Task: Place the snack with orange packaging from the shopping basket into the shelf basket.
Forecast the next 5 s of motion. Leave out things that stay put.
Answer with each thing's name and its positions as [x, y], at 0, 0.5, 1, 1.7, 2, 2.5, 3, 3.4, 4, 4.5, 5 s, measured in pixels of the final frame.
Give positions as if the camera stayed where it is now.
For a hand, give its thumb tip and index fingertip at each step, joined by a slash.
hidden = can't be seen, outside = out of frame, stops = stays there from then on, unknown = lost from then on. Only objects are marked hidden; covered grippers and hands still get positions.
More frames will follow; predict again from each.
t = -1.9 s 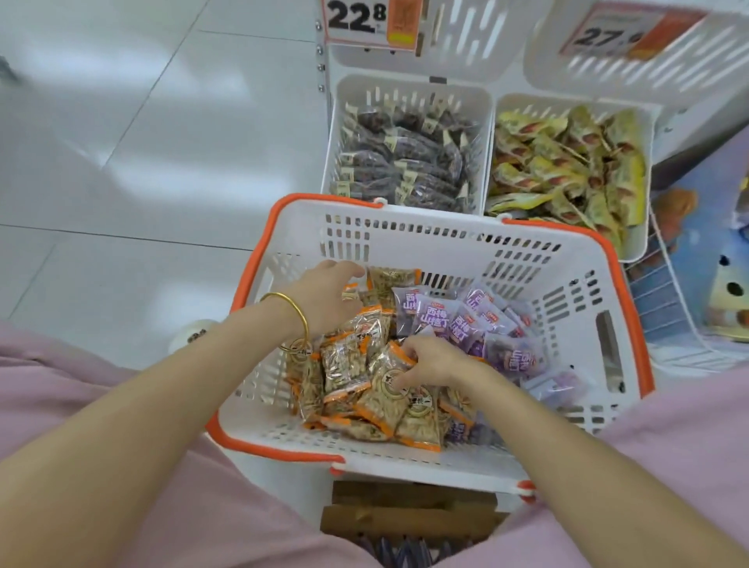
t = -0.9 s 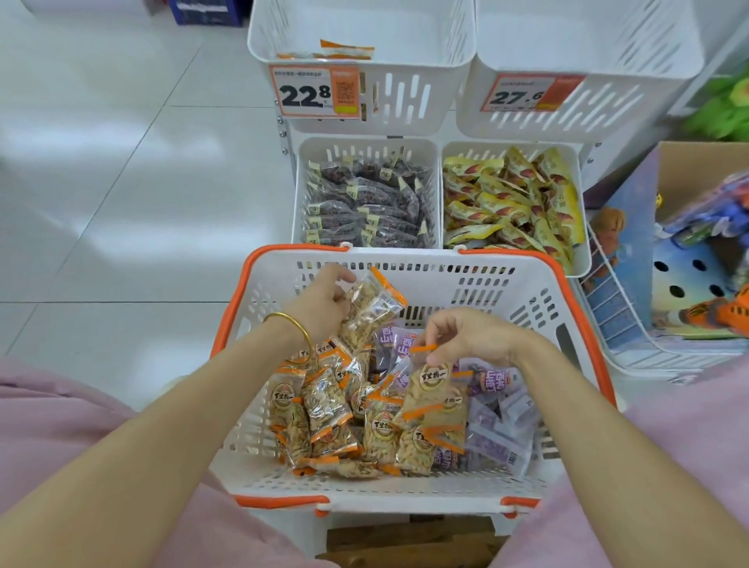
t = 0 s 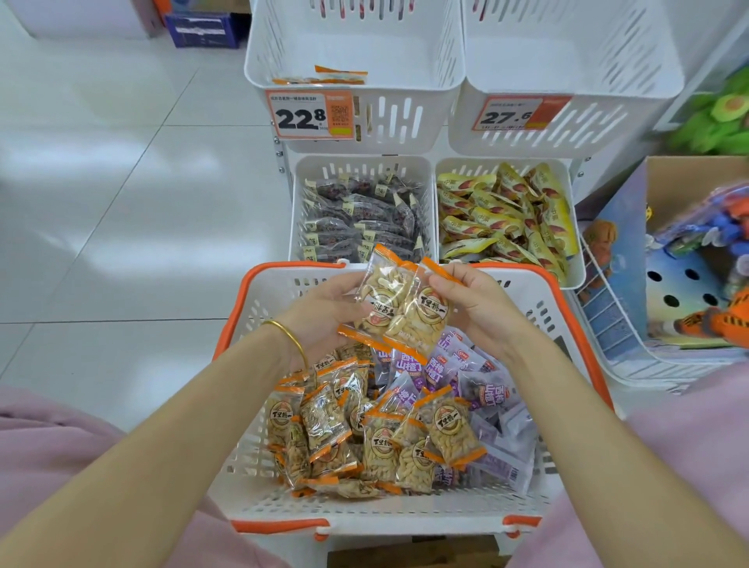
orange-edged snack packet: [421, 312] [419, 323] [409, 311] [375, 127] outside [296, 69] stops
orange-edged snack packet: [382, 293] [370, 301] [375, 306] [354, 124] outside [292, 73] stops
orange-edged snack packet: [451, 429] [451, 429] [451, 429] [451, 429] [451, 429] [451, 429] [451, 429] [451, 429] [464, 448] [448, 410] [444, 342]
left hand: [375, 309]/[387, 278] [376, 271]/[372, 252] [382, 264]/[387, 258] [367, 151]/[351, 61] [296, 65]/[274, 21] [293, 79]/[271, 35] [287, 78]/[271, 41] [367, 293]/[357, 265] [397, 355]/[397, 323] [413, 358]/[413, 321] [417, 329]/[417, 304]
right hand: [425, 279]/[426, 280] [407, 287]/[417, 284] [403, 271]/[410, 269] [376, 124]/[378, 108] outside [287, 60]/[289, 41] [297, 23]/outside [420, 305]/[415, 304] [441, 426]/[444, 396] [440, 386]/[442, 373] [441, 311]/[452, 298]

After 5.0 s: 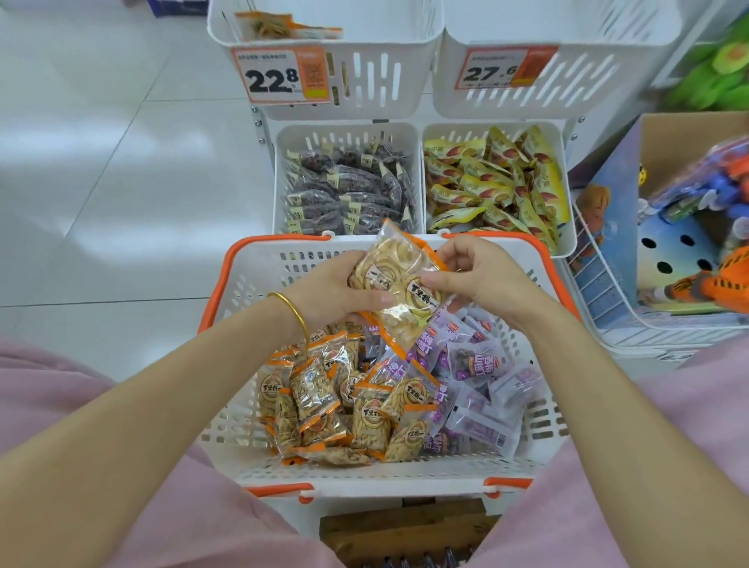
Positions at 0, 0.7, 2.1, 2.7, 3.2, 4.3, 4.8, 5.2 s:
orange-edged snack packet: [412, 305] [417, 288] [340, 97] outside [310, 17] [312, 24] stops
orange-edged snack packet: [384, 272] [368, 276] [332, 108] outside [311, 24] stops
left hand: [395, 297]/[396, 272] [363, 262]/[360, 231] [343, 147]/[340, 71] [262, 17]/outside [276, 23]/outside [333, 218]/[323, 185] [352, 339]/[354, 296] [368, 336]/[369, 296]
right hand: [420, 279]/[432, 266] [421, 258]/[430, 258] [353, 96]/[348, 86] outside [336, 11]/[316, 7] [401, 121]/[374, 146] [418, 437]/[406, 356] [414, 418]/[417, 400]

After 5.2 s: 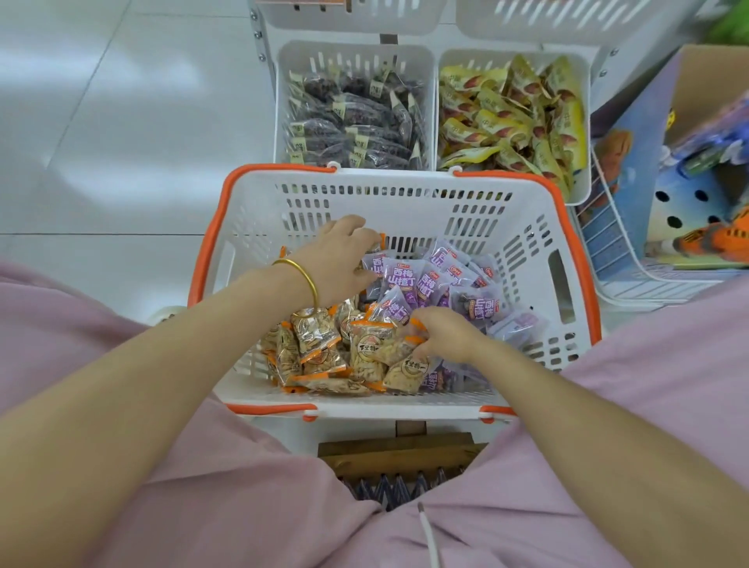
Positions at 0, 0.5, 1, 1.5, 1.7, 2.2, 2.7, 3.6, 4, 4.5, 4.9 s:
orange-edged snack packet: [398, 343] [407, 282] [421, 235] [388, 50] outside outside outside hidden hidden hidden hidden
orange-edged snack packet: hidden [384, 242] [399, 214] [372, 46] outside outside outside hidden hidden hidden hidden
orange-edged snack packet: [369, 351] [369, 351] [369, 351] [369, 351] [369, 351] [369, 351] [369, 351] [369, 351] [383, 338] [409, 239] [427, 214]
orange-edged snack packet: hidden hidden hidden hidden hidden hidden hidden hidden hidden [386, 232] [376, 205]
left hand: [374, 269]/[376, 230] [375, 251]/[373, 240] [422, 247]/[408, 191] [383, 57]/outside outside outside outside [334, 257]/[333, 216] [345, 265]/[346, 228] [396, 255]/[382, 190] [366, 208]/[360, 169]
right hand: [414, 355]/[418, 338] [420, 258]/[408, 210] [421, 199]/[425, 163] [393, 19]/outside outside outside outside [381, 302]/[377, 288] [386, 327]/[395, 312] [408, 216]/[409, 215] [440, 185]/[440, 191]

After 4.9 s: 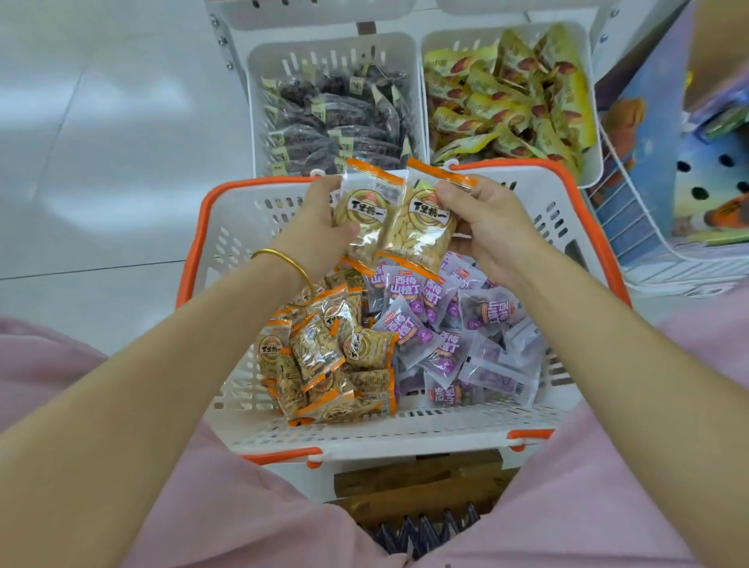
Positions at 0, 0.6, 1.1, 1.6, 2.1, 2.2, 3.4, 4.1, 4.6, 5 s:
orange-edged snack packet: [424, 219] [384, 75] outside outside stops
orange-edged snack packet: [365, 213] [368, 86] outside outside stops
orange-edged snack packet: [367, 348] [367, 348] hidden hidden hidden hidden [361, 347] [398, 236] [386, 124] outside
orange-edged snack packet: hidden [284, 270] hidden hidden hidden hidden [281, 293] [361, 180] [363, 120] outside
left hand: [355, 218]/[344, 175] [384, 110]/[367, 41] outside outside outside outside [290, 280]/[292, 244] [352, 177]/[354, 191] [401, 145]/[370, 87] outside
right hand: [435, 184]/[436, 191] [387, 60]/[391, 35] outside outside outside outside [342, 339]/[344, 314] [389, 208]/[398, 190] [389, 85]/[414, 47] outside

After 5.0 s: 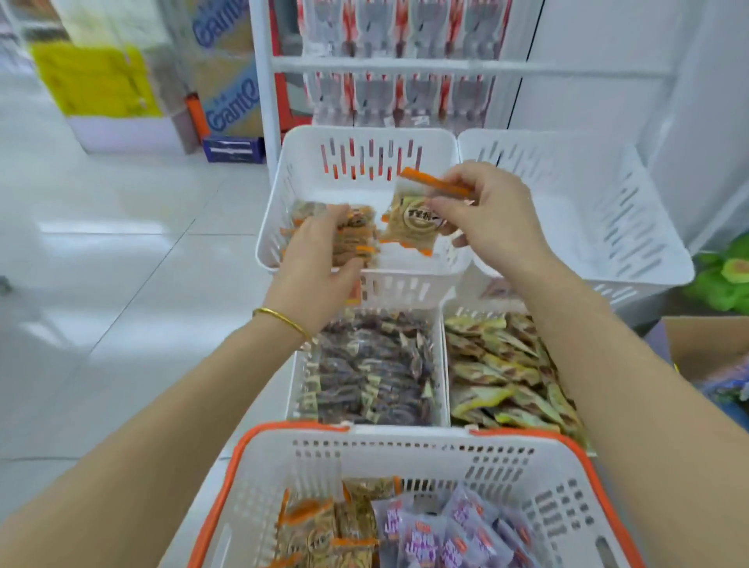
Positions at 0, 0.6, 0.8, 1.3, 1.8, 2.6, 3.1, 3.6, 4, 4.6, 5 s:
orange-edged snack packet: [417, 215] [393, 271] stops
orange-edged snack packet: [406, 218] [386, 270] stops
orange-edged snack packet: outside outside outside outside outside outside [445, 527] [447, 565] [441, 491] [406, 264] [397, 253]
orange-edged snack packet: hidden hidden hidden [308, 566] outside [383, 477] [387, 472] [391, 458] [415, 452] [392, 266] [394, 256]
left hand: [360, 257]/[349, 204] [347, 263]/[345, 245] [347, 269]/[343, 252] [291, 553]/[299, 492] outside/[306, 517] [374, 515]/[362, 479] [378, 508]/[380, 468] [372, 475]/[384, 439] [410, 475]/[406, 433] [383, 292]/[374, 234] [365, 269]/[351, 236]
right hand: [428, 200]/[430, 190] [402, 246]/[405, 264] [401, 240]/[403, 254] outside/[352, 561] outside [450, 556]/[430, 528] [458, 496]/[463, 493] [454, 562]/[450, 491] [438, 481]/[425, 440] [421, 256]/[427, 245] [407, 245]/[409, 239]

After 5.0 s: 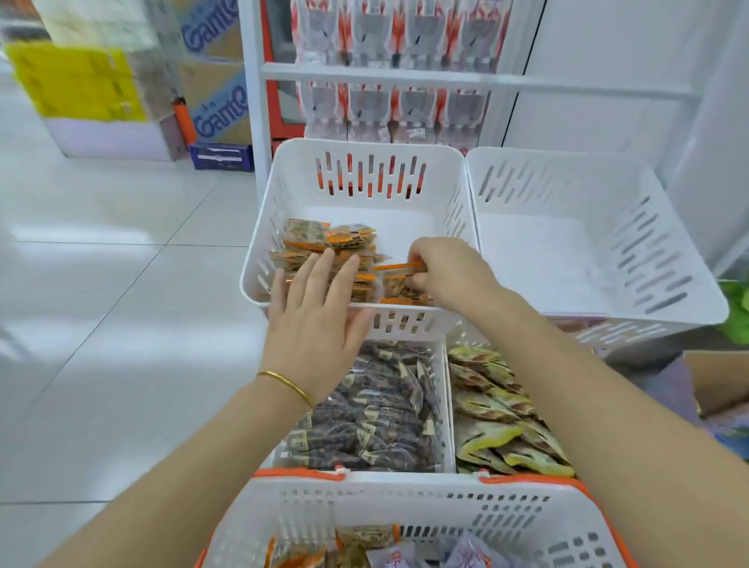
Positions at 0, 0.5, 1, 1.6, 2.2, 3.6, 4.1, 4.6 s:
orange-edged snack packet: [401, 282] [385, 283] [402, 288] stops
orange-edged snack packet: outside outside outside outside outside outside [426, 227] [397, 265]
orange-edged snack packet: outside outside outside outside outside [398, 486] [416, 226] [395, 268]
left hand: [368, 306]/[351, 265] [366, 311]/[350, 276] outside/[305, 548] outside outside outside/[415, 462] [371, 294]/[348, 257] [366, 295]/[347, 274]
right hand: [412, 273]/[414, 266] [395, 271]/[395, 269] outside outside outside [452, 560]/[458, 492] [439, 211]/[427, 204] [403, 258]/[399, 244]

